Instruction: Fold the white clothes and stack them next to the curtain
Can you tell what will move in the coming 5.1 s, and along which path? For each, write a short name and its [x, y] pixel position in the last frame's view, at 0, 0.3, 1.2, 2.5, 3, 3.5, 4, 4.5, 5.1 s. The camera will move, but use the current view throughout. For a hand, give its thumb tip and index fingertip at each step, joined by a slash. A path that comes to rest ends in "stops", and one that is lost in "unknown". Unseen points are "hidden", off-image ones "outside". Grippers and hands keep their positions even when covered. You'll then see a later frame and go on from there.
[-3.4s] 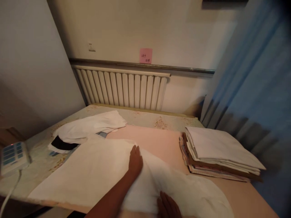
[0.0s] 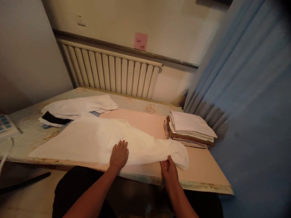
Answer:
white T-shirt with black lettering: [114, 142] [115, 143] [100, 140] stops
left hand: [127, 149]/[127, 142] [130, 150]/[130, 142] [87, 142]/[102, 142] [94, 163]/[94, 158] [92, 162]/[89, 163] [95, 155]/[93, 159] unknown
right hand: [168, 155]/[168, 153] [166, 153]/[167, 152] [127, 159]/[126, 150] [140, 166]/[137, 158] stops

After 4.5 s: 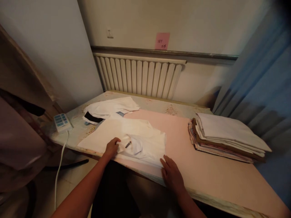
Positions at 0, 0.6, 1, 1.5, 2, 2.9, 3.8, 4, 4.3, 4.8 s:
left hand: [117, 145]/[120, 142] [123, 148]/[129, 141] [128, 147]/[135, 145] [119, 150]/[126, 145] [128, 145]/[129, 146] [130, 141]/[127, 146] [129, 145]/[127, 139] [141, 146]/[143, 139] [143, 150]/[144, 143] [144, 150]/[145, 143]

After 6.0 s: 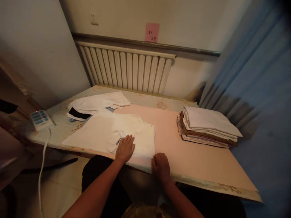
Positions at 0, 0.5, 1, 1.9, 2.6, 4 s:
right hand: [156, 160]/[154, 161] [158, 158]/[155, 158] [141, 142]/[143, 134] [143, 143]/[144, 137] stops

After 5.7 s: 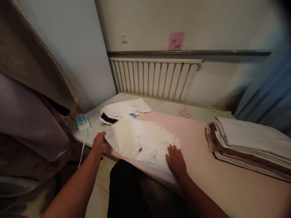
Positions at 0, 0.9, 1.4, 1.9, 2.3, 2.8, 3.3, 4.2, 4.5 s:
white T-shirt with black lettering: [140, 142] [156, 144] [156, 144] [156, 143] [156, 143] [157, 143] [157, 143] [162, 147] [173, 150]
left hand: [107, 130]/[105, 130] [153, 150]/[153, 145] [150, 150]/[149, 143] [150, 148]/[149, 143] [152, 151]/[151, 144] [151, 151]/[151, 143] [151, 151]/[150, 143] [145, 149]/[142, 147] [155, 152]/[152, 143]
right hand: [168, 155]/[168, 148] [172, 156]/[169, 147] [173, 151]/[168, 152] [171, 150]/[169, 142] [176, 156]/[175, 147] [156, 153]/[155, 146] [164, 153]/[164, 146] [183, 163]/[186, 152] [196, 168]/[200, 157]

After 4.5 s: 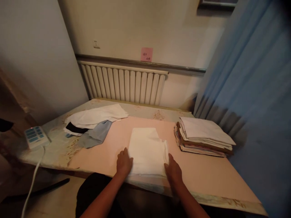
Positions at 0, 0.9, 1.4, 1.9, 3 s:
left hand: [131, 157]/[128, 149] [148, 161]/[151, 151] stops
right hand: [167, 164]/[169, 154] [147, 144]/[146, 139] [150, 143]/[151, 137] [150, 148]/[149, 142] [157, 159]/[155, 153]

